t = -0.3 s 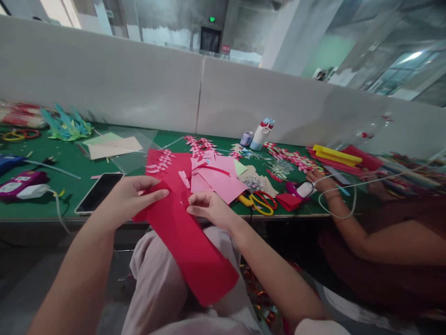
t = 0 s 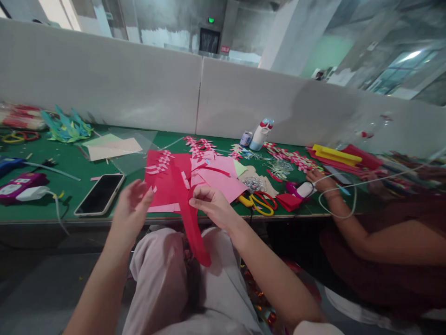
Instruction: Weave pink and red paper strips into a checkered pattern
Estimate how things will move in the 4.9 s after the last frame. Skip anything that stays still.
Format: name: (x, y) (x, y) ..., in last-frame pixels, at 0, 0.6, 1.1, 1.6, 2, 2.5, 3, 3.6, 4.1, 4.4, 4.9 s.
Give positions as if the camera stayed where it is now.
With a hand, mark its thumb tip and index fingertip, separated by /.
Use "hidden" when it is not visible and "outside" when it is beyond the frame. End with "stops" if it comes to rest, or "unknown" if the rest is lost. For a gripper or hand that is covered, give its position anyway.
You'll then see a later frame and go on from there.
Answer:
long red paper sheet: (188, 214) (183, 229) (183, 239) (183, 239) (180, 232) (180, 230) (180, 230) (177, 229) stops
left hand: (152, 189)/(143, 179) (177, 205)/(176, 202) (176, 202)/(173, 201) (175, 200)/(171, 200) (172, 200)/(168, 199) (173, 198)/(169, 196) (171, 197)/(167, 196) (179, 207)/(171, 198) stops
right hand: (190, 202)/(192, 200) (181, 203)/(184, 202) (179, 202)/(185, 201) (181, 202)/(184, 198) (181, 204)/(185, 201) (183, 205)/(186, 203) stops

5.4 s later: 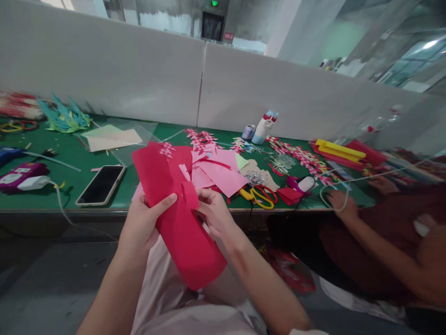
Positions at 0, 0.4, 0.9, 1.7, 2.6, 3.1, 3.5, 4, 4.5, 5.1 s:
long red paper sheet: (176, 218) (175, 218) (172, 213) (171, 213) (171, 212) (170, 211) (168, 209) (166, 208) stops
left hand: (178, 196)/(169, 187) (175, 194)/(165, 184) (174, 192)/(169, 187) (177, 198)/(168, 190) (179, 197)/(168, 189) (176, 196)/(162, 184) stops
right hand: (187, 200)/(189, 197) (187, 201)/(191, 198) (189, 199)/(189, 197) (189, 197)/(190, 195) (187, 197)/(190, 196) (187, 200)/(188, 197) (187, 203)/(187, 199) (188, 204)/(191, 201) (187, 209)/(191, 205) (187, 212)/(189, 207)

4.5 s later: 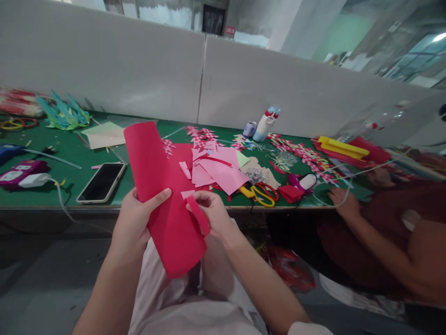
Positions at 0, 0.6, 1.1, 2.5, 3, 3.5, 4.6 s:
long red paper sheet: (164, 204) (164, 204) (163, 203) (158, 202) (157, 202) (155, 201) (153, 199)
left hand: (172, 190)/(160, 184) (172, 189)/(160, 182) (170, 188)/(157, 181) (164, 186)/(152, 180) (164, 186)/(153, 181) (161, 185)/(150, 180) (154, 188)/(145, 182)
right hand: (187, 206)/(191, 202) (187, 209)/(189, 204) (188, 211)/(190, 205) (188, 216)/(191, 213) (187, 219)/(190, 216) (186, 217)/(187, 214) (190, 209)/(189, 199)

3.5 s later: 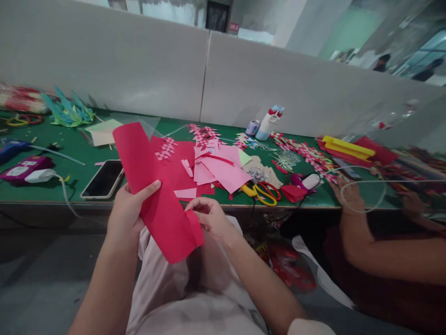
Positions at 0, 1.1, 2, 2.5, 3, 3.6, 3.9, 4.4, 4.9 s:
long red paper sheet: (157, 198) (156, 196) (201, 208) (205, 209) (212, 212) (236, 217) (261, 204) (269, 203) (267, 206)
torn red paper strip: hidden hidden (173, 254) (161, 264) (150, 251) (132, 206) (195, 163) (213, 155) (212, 146)
left hand: (164, 182)/(152, 177) (157, 185)/(147, 179) (190, 203)/(187, 201) (184, 198)/(184, 201) (187, 204)/(190, 209) (175, 161)/(172, 160) (198, 138)/(195, 138) (199, 149)/(194, 147) (204, 163)/(211, 160)
right hand: (188, 214)/(189, 211) (191, 207)/(191, 196) (195, 199)/(193, 187) (196, 198)/(194, 183) (197, 205)/(198, 191) (252, 207)/(258, 189) (279, 193)/(291, 183) (284, 193)/(294, 187) (276, 194)/(286, 186)

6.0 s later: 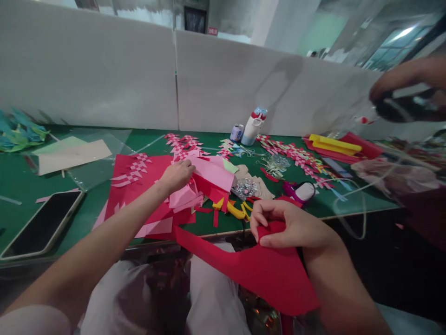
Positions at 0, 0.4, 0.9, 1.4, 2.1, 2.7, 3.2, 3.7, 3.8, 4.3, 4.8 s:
long red paper sheet: (254, 267) (247, 268) (231, 265) (177, 263) (159, 228) (154, 231) stops
torn red paper strip: (195, 159) (195, 159) (195, 159) (195, 159) (195, 159) (195, 159) (195, 159) (195, 159) (195, 159) (195, 159) (185, 162)
narrow pink paper strip: hidden hidden hidden hidden hidden (189, 200) (187, 203) (183, 182) (177, 175) (162, 183) (169, 189)
left hand: (190, 172)/(194, 172) (196, 210)/(198, 216) (168, 251)/(169, 250) (132, 250)/(134, 250) (135, 195)/(140, 189) (196, 201)/(189, 196) (185, 197)/(181, 198) (175, 179)/(174, 182) (165, 171)/(163, 174) (155, 184)/(151, 186) (175, 172)/(178, 172)
right hand: (260, 245)/(271, 226) (261, 245)/(274, 227) (256, 237)/(266, 222) (217, 234)/(221, 225) (194, 216)/(200, 211) (189, 221)/(195, 218) stops

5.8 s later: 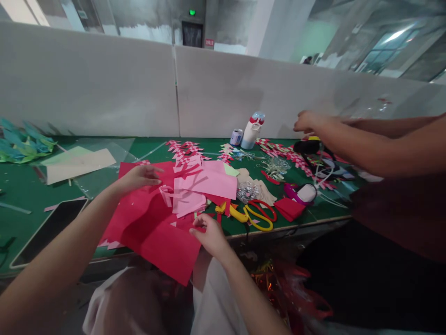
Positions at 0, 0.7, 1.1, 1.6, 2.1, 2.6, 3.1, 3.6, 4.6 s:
long red paper sheet: (155, 235) (154, 237) (158, 240) (158, 238) (157, 238) (169, 231) (169, 222) (164, 203) (164, 217)
torn red paper strip: (180, 173) (166, 182) (157, 188) stops
narrow red paper strip: (189, 169) (189, 169) (187, 179) (206, 159) (181, 180) (173, 181) stops
right hand: (191, 229)/(195, 226) (190, 228)/(194, 225) (192, 228)/(196, 225) (192, 228)/(196, 225) (192, 228)/(196, 224) (203, 215)/(205, 210) (212, 204)/(213, 199) (213, 189)/(215, 183) (167, 237)/(169, 230)

